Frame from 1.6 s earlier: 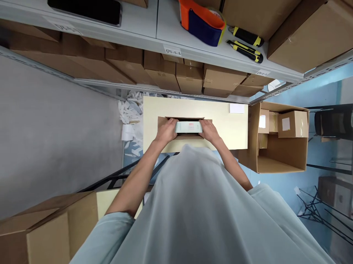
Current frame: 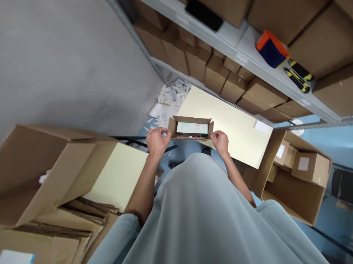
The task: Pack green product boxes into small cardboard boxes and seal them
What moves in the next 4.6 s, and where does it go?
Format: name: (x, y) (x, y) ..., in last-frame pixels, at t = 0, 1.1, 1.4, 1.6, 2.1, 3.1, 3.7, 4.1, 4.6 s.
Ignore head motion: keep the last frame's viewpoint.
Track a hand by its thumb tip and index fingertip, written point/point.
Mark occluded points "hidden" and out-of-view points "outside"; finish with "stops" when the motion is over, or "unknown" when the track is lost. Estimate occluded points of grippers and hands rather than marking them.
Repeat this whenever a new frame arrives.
small cardboard box: (191, 129) (83, 188) (84, 185) (84, 185) (84, 185) (84, 185) (84, 185) (84, 185) (84, 188)
pale green product box: (192, 128) (88, 183) (86, 183) (86, 183) (86, 183) (86, 183) (86, 183) (86, 183) hidden
small wad of crumpled paper: hidden hidden hidden hidden (83, 137) (92, 173) stops
handful of crumpled paper: hidden hidden hidden hidden hidden hidden (52, 157) outside (41, 213)
left hand: (168, 131)/(169, 132) (64, 219)/(65, 217) (39, 206)/(11, 209) (51, 198)/(16, 202) (50, 197)/(11, 204) (46, 204)/(13, 204) (48, 203)/(16, 202) (44, 205)/(9, 205) (59, 218)/(29, 223)
right hand: (212, 134)/(212, 137) (90, 167)/(100, 166) (32, 157)/(40, 155) (45, 143)/(44, 140) (38, 142)/(43, 143) (25, 174)/(19, 169) (53, 161)/(58, 159) outside (42, 210)/(62, 197)

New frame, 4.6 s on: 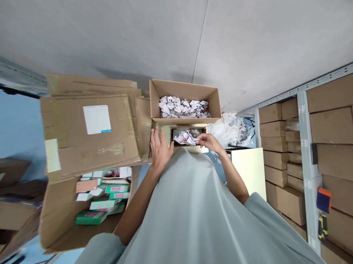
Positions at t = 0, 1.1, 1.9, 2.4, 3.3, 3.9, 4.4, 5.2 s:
small cardboard box: (186, 137) (213, 157) (257, 182) (256, 182) (256, 183) (261, 183) (264, 186) (264, 186)
small wad of crumpled paper: (194, 134) (218, 158) (255, 186) (253, 182) hidden hidden hidden hidden
handful of crumpled paper: (185, 138) (210, 155) (259, 181) (257, 180) hidden hidden hidden hidden
orange and blue tape dispenser: (324, 200) (324, 200) (324, 200) (324, 200) (324, 200) (324, 200) (323, 196) (296, 198)
left hand: (172, 141)/(162, 127) (199, 154)/(199, 155) (255, 176)/(253, 176) (253, 178)/(256, 172) (254, 173)/(253, 173) (258, 173)/(257, 175) (308, 192)/(308, 194) (288, 192)/(285, 191)
right hand: (191, 140)/(196, 142) (227, 169)/(225, 170) (259, 198)/(256, 197) (256, 193)/(257, 190) (258, 195)/(257, 192) (257, 194)/(257, 190) (316, 197)/(319, 197) (292, 197)/(287, 192)

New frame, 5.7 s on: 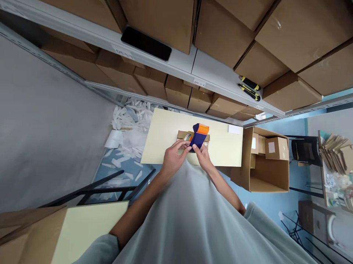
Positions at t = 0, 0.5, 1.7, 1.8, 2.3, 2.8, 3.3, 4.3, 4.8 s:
small cardboard box: (190, 140) (190, 140) (190, 140) (190, 140) (190, 140) (190, 140) (194, 143) (199, 141) (199, 142)
orange and blue tape dispenser: (199, 136) (189, 148) (206, 141) (206, 141) (205, 141) (205, 143) (206, 143) (222, 144) (221, 145)
left hand: (190, 147)/(191, 144) (178, 141)/(180, 136) (170, 138)/(168, 140) (172, 138)/(169, 141) (171, 139)/(169, 140) (177, 142)/(170, 139) (193, 155)/(187, 130) (199, 145)/(188, 131) (197, 147)/(185, 131)
right hand: (193, 144)/(190, 142) (186, 159)/(189, 154) (205, 146)/(212, 145) (204, 145)/(212, 144) (203, 145)/(210, 145) (203, 148)/(209, 145) (203, 150)/(210, 147) (223, 148)/(228, 146) (222, 148)/(225, 147)

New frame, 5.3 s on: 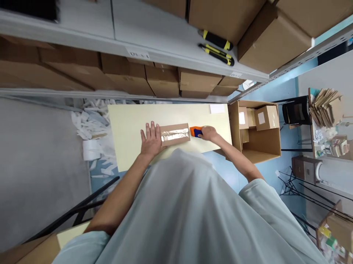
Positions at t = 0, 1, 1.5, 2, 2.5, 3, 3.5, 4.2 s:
small cardboard box: (172, 135) (168, 136) (169, 134) (169, 135) (168, 135) (164, 121) (153, 127) (153, 127)
orange and blue tape dispenser: (195, 110) (163, 34) (172, 38) (172, 38) (172, 38) (172, 38) (172, 38) (166, 30)
left hand: (172, 143)/(157, 125) (179, 92)/(169, 69) (151, 142)/(138, 138) (167, 135)/(153, 137) (151, 137)/(147, 135) (142, 130)/(144, 126) (125, 125)/(129, 119) (154, 41)/(159, 23)

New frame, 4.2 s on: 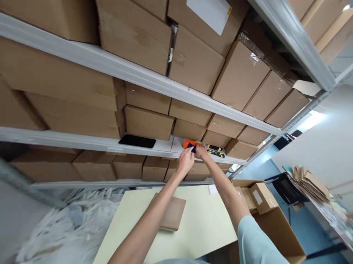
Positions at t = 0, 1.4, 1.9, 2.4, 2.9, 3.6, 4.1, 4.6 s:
small cardboard box: (170, 213) (170, 213) (170, 213) (170, 213) (170, 213) (170, 213) (162, 213) (170, 206)
orange and blue tape dispenser: (191, 146) (196, 227) (203, 227) (201, 228) (206, 227) (198, 218) (201, 218) (188, 234)
left hand: (191, 154)/(195, 147) (193, 238)/(188, 231) (198, 236)/(196, 237) (190, 243)/(191, 245) (172, 249)/(172, 250) (167, 226)/(165, 225) (177, 218)/(167, 221) (181, 214)/(159, 212)
right hand: (194, 152)/(196, 146) (204, 238)/(200, 232) (210, 241)/(206, 233) (206, 240)/(205, 235) (208, 237)/(210, 231) (198, 230)/(200, 224) (199, 232)/(201, 226) (187, 243)/(189, 242)

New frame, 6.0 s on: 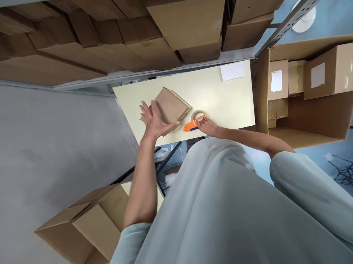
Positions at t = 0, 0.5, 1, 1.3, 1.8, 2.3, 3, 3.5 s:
small cardboard box: (170, 110) (164, 113) (164, 111) (158, 112) (157, 112) (162, 110) (176, 115) (178, 117)
orange and blue tape dispenser: (195, 123) (195, 126) (224, 116) (204, 113) (198, 124) (225, 119) (203, 105) (210, 93)
left hand: (180, 122)/(152, 98) (183, 100)/(168, 91) (185, 107)/(168, 93) (183, 120)/(175, 102) (174, 107)/(148, 116) (182, 120)/(157, 111) (193, 125)/(173, 112) (193, 126)/(175, 112)
right hand: (202, 125)/(197, 124) (202, 128)/(197, 129) (228, 119)/(227, 119) (210, 115)/(207, 113) (204, 126)/(201, 124) (227, 124)/(226, 122) (202, 110)/(205, 107) (201, 100)/(205, 97)

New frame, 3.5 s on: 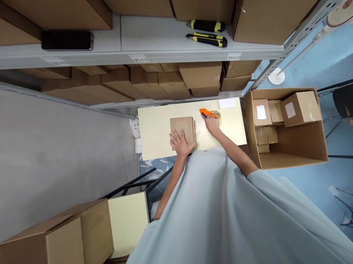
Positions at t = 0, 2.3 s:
left hand: (195, 141)/(181, 128) (182, 139)/(171, 135)
right hand: (202, 119)/(205, 118) (182, 130)/(190, 127)

